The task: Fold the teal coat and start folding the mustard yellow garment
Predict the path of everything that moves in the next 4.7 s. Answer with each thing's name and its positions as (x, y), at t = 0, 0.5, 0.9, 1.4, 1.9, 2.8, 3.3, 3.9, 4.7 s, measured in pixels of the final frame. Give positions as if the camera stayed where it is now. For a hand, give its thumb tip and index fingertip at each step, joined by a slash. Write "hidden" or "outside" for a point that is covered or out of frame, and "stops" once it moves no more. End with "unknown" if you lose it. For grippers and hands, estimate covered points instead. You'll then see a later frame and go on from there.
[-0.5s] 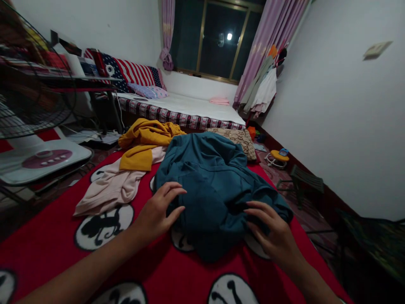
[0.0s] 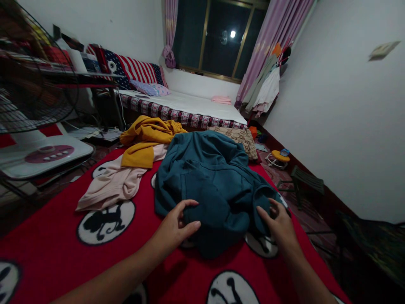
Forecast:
teal coat: (212, 186) (210, 182) (211, 192) (208, 195) (208, 195) (215, 187) (220, 183) (218, 174) (209, 170)
right hand: (258, 206)/(265, 200) (258, 236)/(255, 234) (274, 240)/(257, 245) outside outside (247, 194)/(247, 192) (251, 209)/(247, 198) (201, 197)/(198, 187) (243, 163)/(241, 166)

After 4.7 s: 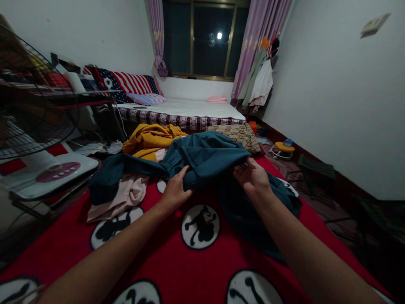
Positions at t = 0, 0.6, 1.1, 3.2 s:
teal coat: (212, 167) (206, 187) (208, 188) (199, 215)
left hand: (193, 189)/(190, 167) (131, 214)/(134, 223) (183, 236)/(194, 218) (141, 213)/(145, 212)
right hand: (245, 155)/(244, 158) (270, 238)/(260, 232) (274, 218)/(281, 204) (260, 188)/(257, 177)

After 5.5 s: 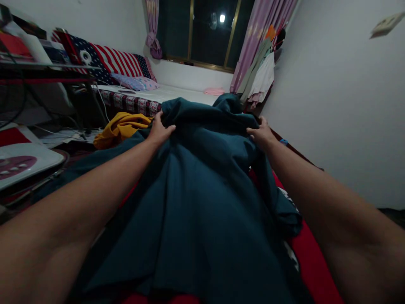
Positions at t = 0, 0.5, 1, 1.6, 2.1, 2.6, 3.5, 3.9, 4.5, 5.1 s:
teal coat: (199, 190) (203, 196) (201, 202) (192, 181) (200, 183) (194, 199) (196, 198) (197, 199) (201, 191) (192, 199)
left hand: (175, 126)/(165, 112) (208, 272)/(221, 234) outside/(259, 236) (165, 178)/(174, 168) (207, 165)/(205, 158) outside outside/(125, 271) (99, 277)/(119, 262) (128, 213)/(130, 214) unknown

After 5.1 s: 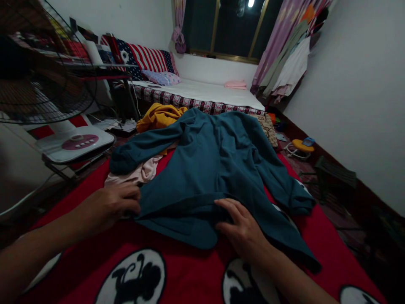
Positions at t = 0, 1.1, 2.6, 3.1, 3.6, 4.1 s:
teal coat: (212, 171) (212, 181) (216, 185) (221, 177) (222, 179) (221, 183)
right hand: (223, 224)/(218, 227) (270, 247)/(262, 245) (281, 230)/(272, 220) (250, 144)/(259, 139) (251, 136)/(260, 131) (241, 167)/(243, 156)

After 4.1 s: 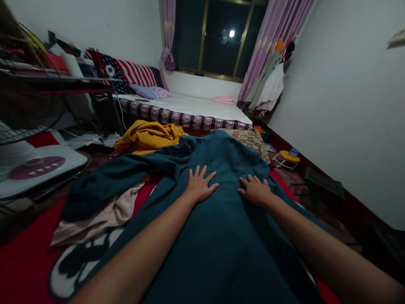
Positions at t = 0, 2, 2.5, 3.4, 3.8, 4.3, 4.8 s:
teal coat: (215, 211) (215, 211) (222, 220) (219, 228) (219, 229) (219, 228) (220, 220)
left hand: (220, 184)/(216, 172) (223, 239)/(228, 241) (214, 218)/(220, 219) (218, 217)/(223, 220) (211, 206)/(213, 216) (202, 198)/(208, 190) (191, 180)/(200, 186)
right hand: (237, 190)/(238, 177) (250, 185)/(232, 178) (254, 196)/(249, 195) (229, 228)/(222, 219) (230, 202)/(229, 215) (229, 212)/(235, 189) (238, 255)/(214, 249)

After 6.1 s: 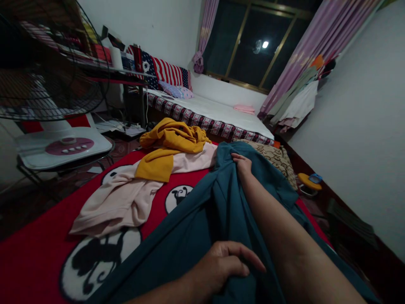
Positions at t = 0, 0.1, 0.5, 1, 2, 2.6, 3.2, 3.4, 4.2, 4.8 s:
teal coat: (225, 220) (224, 220) (232, 234) (247, 265) outside (264, 257) (248, 222) (249, 221) (247, 220) (251, 219)
left hand: (248, 277)/(263, 275) (243, 277)/(259, 274) (245, 288)/(259, 284) outside outside (246, 244)/(247, 236) (239, 230)/(232, 207) (239, 230)/(232, 207) (239, 228)/(227, 200) (240, 228)/(232, 202)
right hand: (232, 158)/(230, 154) (229, 164)/(226, 161) (232, 189)/(231, 178) (214, 281)/(216, 226) (290, 166)/(282, 152) (272, 237)/(278, 241) (226, 160)/(228, 148) (224, 159)/(227, 155) (228, 156)/(232, 153) (245, 159)/(250, 157)

